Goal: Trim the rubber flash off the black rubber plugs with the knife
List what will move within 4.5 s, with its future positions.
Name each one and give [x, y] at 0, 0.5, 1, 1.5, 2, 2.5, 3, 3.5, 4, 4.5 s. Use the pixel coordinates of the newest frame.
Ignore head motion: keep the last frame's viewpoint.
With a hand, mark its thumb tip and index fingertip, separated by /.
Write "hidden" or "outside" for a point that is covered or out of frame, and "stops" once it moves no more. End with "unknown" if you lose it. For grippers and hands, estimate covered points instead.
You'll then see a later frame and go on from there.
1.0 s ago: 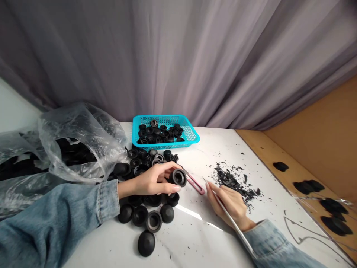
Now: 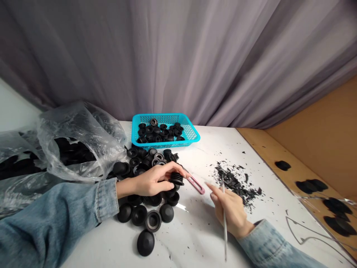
white-wrapped craft knife: [225, 220] [202, 206] [210, 215] [210, 213] [207, 209] [205, 208] [253, 184] [237, 183] [234, 188] [234, 206]
black ribbed rubber plug: [176, 178] [180, 181] [182, 196] [182, 189] [182, 184] [180, 182] [179, 185] [179, 183] stops
left hand: [174, 187]/[186, 177] [180, 199]/[193, 176] [189, 225]/[173, 196] [195, 211]/[172, 196] [191, 196]/[177, 197] [189, 190]/[172, 192] [190, 192]/[177, 195] [191, 189]/[181, 193] [194, 189]/[176, 191] [192, 192]/[174, 191]
right hand: [214, 191]/[201, 181] [196, 192]/[188, 180] [208, 207]/[184, 190] [197, 195]/[187, 187] [194, 187]/[189, 183] [192, 187]/[187, 187] [199, 174]/[189, 175] [192, 179]/[204, 192] [190, 180]/[201, 193] [190, 183]/[182, 181]

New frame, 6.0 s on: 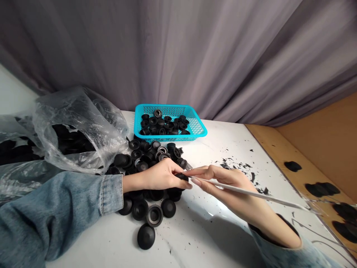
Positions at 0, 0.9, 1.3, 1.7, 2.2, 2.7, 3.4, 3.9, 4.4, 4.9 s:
white-wrapped craft knife: [247, 193] [252, 198] [259, 190] [262, 189] [269, 183] [270, 193] [276, 189] [266, 180] [287, 178] [311, 199]
black ribbed rubber plug: [181, 178] [182, 177] [185, 177] [186, 178] [186, 178] [186, 179] [188, 182] [187, 175] [188, 167] [195, 170]
left hand: [198, 189]/[181, 189] [195, 187]/[180, 187] [196, 187]/[178, 187] [197, 186]/[175, 185] [196, 187]/[172, 184] [196, 188]/[173, 184] [199, 194]/[175, 188] [199, 196]/[181, 177] [197, 180]/[196, 163] [198, 159]/[204, 175]
right hand: [195, 179]/[200, 189] [199, 173]/[200, 182] [200, 175]/[214, 190] [202, 176]/[218, 190] [206, 176]/[223, 189] [203, 176]/[223, 193] [209, 178]/[229, 194] [209, 180]/[230, 194] [216, 161]/[230, 178] [228, 166]/[239, 184]

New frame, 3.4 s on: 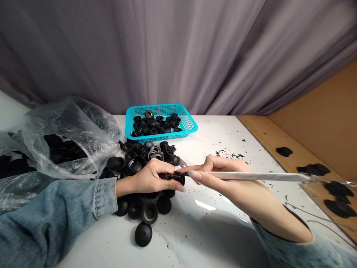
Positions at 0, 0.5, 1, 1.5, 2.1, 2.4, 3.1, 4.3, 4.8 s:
white-wrapped craft knife: [248, 176] [240, 169] [257, 165] [275, 182] [206, 177] [205, 179] [204, 178] [197, 183] [224, 215]
pink-handled thread snips: [189, 173] [189, 173] [189, 173] [189, 173] [189, 173] [189, 173] [189, 173] [188, 165] [205, 183]
black ribbed rubber plug: [176, 179] [176, 173] [176, 165] [179, 166] hidden hidden hidden hidden hidden
black ribbed rubber plug: hidden hidden hidden hidden hidden hidden [166, 150] [171, 174] [172, 177]
left hand: [186, 189]/[165, 186] [188, 191]/[171, 175] [184, 176]/[184, 160] [178, 156]/[189, 170] [152, 134]/[155, 119] unknown
right hand: [191, 173]/[211, 186] [191, 175]/[211, 185] [197, 156]/[212, 170] [206, 160]/[218, 176] [191, 154]/[189, 157] [188, 159]/[186, 162] [187, 160]/[185, 162] [189, 167]/[191, 173] [198, 185]/[197, 173]

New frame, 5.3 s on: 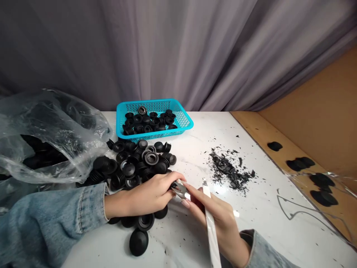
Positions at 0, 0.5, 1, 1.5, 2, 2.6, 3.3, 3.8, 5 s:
white-wrapped craft knife: [211, 226] [211, 227] [209, 229] [215, 230] [211, 232] [217, 234] [211, 237] [221, 233] [229, 240]
pink-handled thread snips: [191, 198] [191, 198] [189, 198] [194, 198] [190, 199] [196, 200] [188, 201] [205, 195] [204, 192]
black ribbed rubber plug: [175, 186] [175, 186] [174, 186] [173, 185] [174, 186] [172, 182] [173, 188] [170, 179] [180, 172]
left hand: [175, 189]/[188, 186] [175, 188]/[187, 187] [174, 189]/[185, 190] [179, 185]/[186, 189] [175, 189]/[186, 190] [181, 184]/[185, 188] [179, 192]/[185, 194] [170, 196]/[185, 178] [180, 177]/[178, 168]
right hand: [188, 201]/[182, 186] [191, 202]/[185, 185] [192, 204]/[186, 186] [196, 202]/[191, 187] [193, 202]/[190, 187] [197, 200]/[194, 188] [191, 202]/[188, 188] [202, 193]/[203, 179] [200, 191]/[193, 178]

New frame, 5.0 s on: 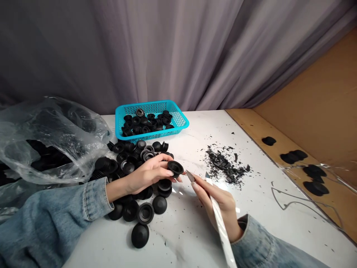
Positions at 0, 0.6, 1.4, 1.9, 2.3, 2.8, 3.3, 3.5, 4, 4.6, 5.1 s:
white-wrapped craft knife: [221, 227] [212, 207] [213, 209] [206, 206] [205, 208] [201, 210] [200, 212] [205, 209] [208, 205] [219, 190] [223, 180]
pink-handled thread snips: [197, 185] [188, 180] [178, 183] [170, 185] [169, 185] [167, 185] [168, 187] [170, 186] [172, 184] [192, 176] [210, 170]
black ribbed rubber plug: [175, 168] [169, 170] [163, 179] [163, 179] [162, 179] [163, 179] [163, 180] [162, 179] [163, 178] [169, 175] [170, 178]
left hand: [175, 173]/[174, 165] [169, 161]/[173, 164] [179, 188]/[180, 182] [173, 181]/[182, 179] [172, 181]/[184, 179] [171, 183]/[181, 186] [170, 183]/[180, 186] [170, 182]/[182, 183] [176, 184]/[177, 177] [181, 188]/[171, 167] [181, 186]/[168, 182]
right hand: [195, 185]/[188, 174] [179, 177]/[178, 178] [174, 184]/[178, 177] [178, 187]/[180, 187] [179, 187]/[178, 184] [180, 185]/[177, 181] [182, 188]/[177, 182] [182, 183]/[181, 180] [180, 180]/[181, 179] [175, 174]/[184, 185] [182, 175]/[186, 181]

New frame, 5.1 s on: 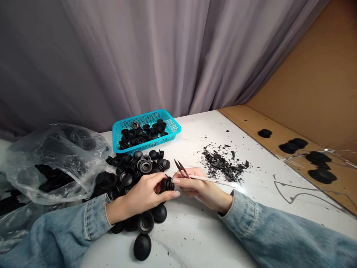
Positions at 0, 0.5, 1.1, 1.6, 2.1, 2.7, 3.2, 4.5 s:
white-wrapped craft knife: [213, 182] [210, 178] [197, 185] [188, 190] [193, 178] [205, 153] [206, 157] [209, 162]
pink-handled thread snips: [185, 173] [183, 172] [182, 167] [179, 172] [178, 181] stops
black ribbed rubber plug: [167, 185] [167, 183] [165, 184] [163, 186] [160, 183] [159, 180] [162, 181] [160, 179]
left hand: [177, 192]/[165, 189] [177, 190]/[165, 190] [172, 186]/[157, 195] [168, 185]/[157, 195] [163, 183]/[156, 192] [163, 179]/[156, 190] [166, 180]/[156, 190] [165, 174]/[156, 186]
right hand: [174, 181]/[180, 186] [175, 179]/[178, 183] [174, 172]/[177, 171] [181, 174]/[183, 169] unknown

